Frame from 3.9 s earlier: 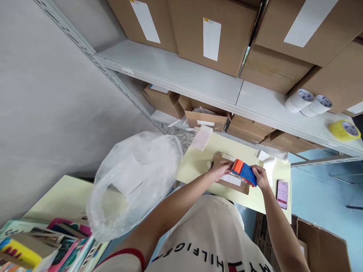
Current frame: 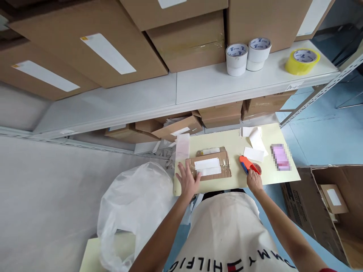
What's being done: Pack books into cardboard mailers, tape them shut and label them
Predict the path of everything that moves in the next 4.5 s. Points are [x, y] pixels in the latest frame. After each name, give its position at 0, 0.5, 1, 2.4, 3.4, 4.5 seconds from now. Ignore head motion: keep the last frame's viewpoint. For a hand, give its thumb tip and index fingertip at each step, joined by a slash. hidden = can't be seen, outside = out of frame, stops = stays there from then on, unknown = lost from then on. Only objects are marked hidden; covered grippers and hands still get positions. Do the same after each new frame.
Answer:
small cardboard box with white labels: [210, 165] [207, 169] [205, 162] [209, 173] [211, 168] [212, 166]
blue and orange tape dispenser: [249, 165] [244, 175] stops
left hand: [199, 172]/[188, 162] [185, 174]/[194, 168] [188, 163]/[192, 154] [198, 179]/[191, 161] [195, 177]/[192, 166] [175, 160]/[175, 155]
right hand: [251, 175]/[248, 170] [225, 175]/[231, 159] [226, 157]/[226, 151] [223, 175]/[224, 173] [222, 176]/[233, 153] [220, 182]/[232, 166]

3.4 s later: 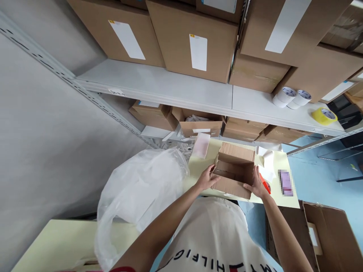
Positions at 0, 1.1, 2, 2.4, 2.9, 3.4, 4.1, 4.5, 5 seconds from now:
pale pink foam-wrapped packet: [201, 145] [204, 149] [238, 174] [238, 166] [243, 160] [246, 162] [226, 169] hidden hidden
left hand: [218, 176]/[215, 165] [194, 156]/[195, 151] [226, 166]/[226, 162] [223, 160]/[227, 156] [227, 155]/[231, 151] [235, 161]/[233, 157] [220, 174]/[215, 156] [216, 170]/[211, 161] [223, 176]/[228, 163]
right hand: [243, 183]/[254, 165] [241, 187]/[252, 176] [240, 188]/[248, 179] [252, 180]/[250, 173] [254, 165]/[254, 165] [260, 165]/[259, 158] [255, 169]/[256, 164] [257, 159]/[247, 157] [246, 178]/[248, 168]

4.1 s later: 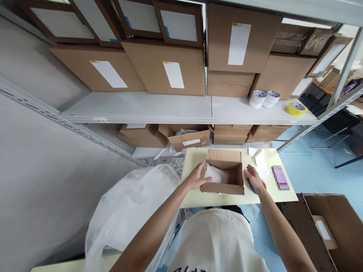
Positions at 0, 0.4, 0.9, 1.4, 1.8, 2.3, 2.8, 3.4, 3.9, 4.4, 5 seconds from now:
small cardboard box with white labels: [223, 173] [224, 175] [225, 177] [225, 177] [226, 181] [226, 183] [224, 182] [225, 181] [226, 180] stops
blue and orange tape dispenser: [255, 184] [255, 184] [255, 184] [254, 182] [246, 173] [234, 171] [232, 172] [239, 175] [240, 173] [250, 173] [252, 177]
left hand: [211, 180]/[205, 163] [208, 178]/[202, 169] [216, 182]/[218, 169] [219, 184]/[219, 168] [220, 189]/[219, 172] [221, 170]/[222, 166] [219, 170]/[219, 172] [207, 177]/[203, 174] [220, 188]/[211, 167] [224, 192]/[226, 167] [246, 193]/[242, 168]
right hand: [245, 169]/[246, 164] [244, 159]/[236, 159] [239, 180]/[239, 170] [252, 187]/[254, 186] [255, 168]/[258, 177] [237, 162]/[245, 169] [236, 165]/[245, 172] [240, 168]/[250, 175] [240, 168]/[250, 175] [250, 167]/[257, 173] [254, 172]/[258, 178]

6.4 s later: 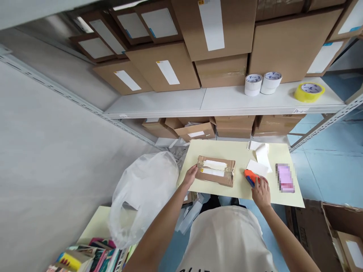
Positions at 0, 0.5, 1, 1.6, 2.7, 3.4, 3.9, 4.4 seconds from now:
small cardboard box with white labels: [216, 171] [212, 174] [208, 169] [208, 163] [208, 163] [208, 163] [211, 167] [204, 166]
blue and orange tape dispenser: [253, 178] [258, 181] [258, 181] [258, 181] [244, 184] [238, 181] [221, 199] [215, 201]
left hand: [198, 165]/[199, 164] [191, 165]/[199, 166] [197, 168]/[193, 160] [195, 168]/[193, 159] [250, 164]/[246, 171] [241, 163]/[235, 163] [227, 164]/[223, 163] [222, 159]/[224, 154]
right hand: [252, 187]/[252, 177] [229, 173]/[231, 166] unknown

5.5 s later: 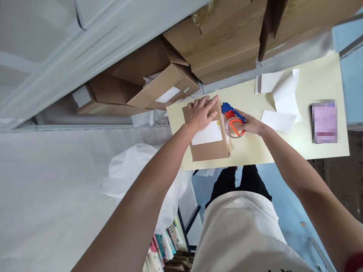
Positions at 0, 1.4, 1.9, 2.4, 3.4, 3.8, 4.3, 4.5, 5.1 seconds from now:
small cardboard box with white labels: [208, 131] [199, 132] [198, 133] [199, 135] [196, 133] [192, 141] [191, 149] [190, 147] [190, 146]
blue and orange tape dispenser: [234, 121] [245, 153] [232, 173] [232, 129] [238, 159] [236, 158] [236, 168] [237, 167] [242, 163]
left hand: [216, 114]/[216, 97] [214, 126]/[207, 106] [214, 124]/[206, 106] [203, 132]/[179, 114] [197, 136]/[173, 123] [204, 148]/[182, 132] [199, 159]/[183, 141] [198, 158]/[184, 140] [197, 160]/[186, 143]
right hand: [236, 127]/[232, 109] [247, 159]/[242, 138] [235, 180]/[235, 159] [236, 135]/[229, 120] [242, 165]/[238, 148] [238, 169]/[237, 148] [239, 177]/[238, 157] [239, 178]/[240, 156] [250, 168]/[243, 152]

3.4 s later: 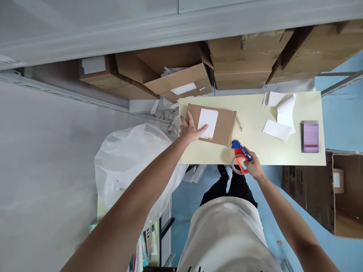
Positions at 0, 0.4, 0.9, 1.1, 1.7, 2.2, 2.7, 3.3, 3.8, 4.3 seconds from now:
small cardboard box with white labels: [210, 125] [209, 129] [206, 136] [206, 134] [207, 132] [206, 132] [206, 132] [206, 132] [213, 145] [221, 145]
blue and orange tape dispenser: [240, 157] [239, 155] [240, 164] [240, 163] [247, 158] [299, 75] outside outside stops
left hand: [210, 127]/[189, 112] [215, 139]/[196, 122] [206, 151]/[195, 130] [205, 149]/[196, 130] [204, 151]/[198, 132] [297, 119]/[281, 62] outside [190, 146]/[184, 139] [194, 146]/[192, 140] [205, 141]/[201, 133]
right hand: [244, 162]/[242, 147] [241, 164]/[241, 146] [243, 171]/[242, 154] [243, 171]/[244, 154] [255, 162]/[248, 149] [306, 102]/[312, 67] outside [239, 147]/[239, 131] [243, 141]/[242, 133] [248, 141]/[249, 136]

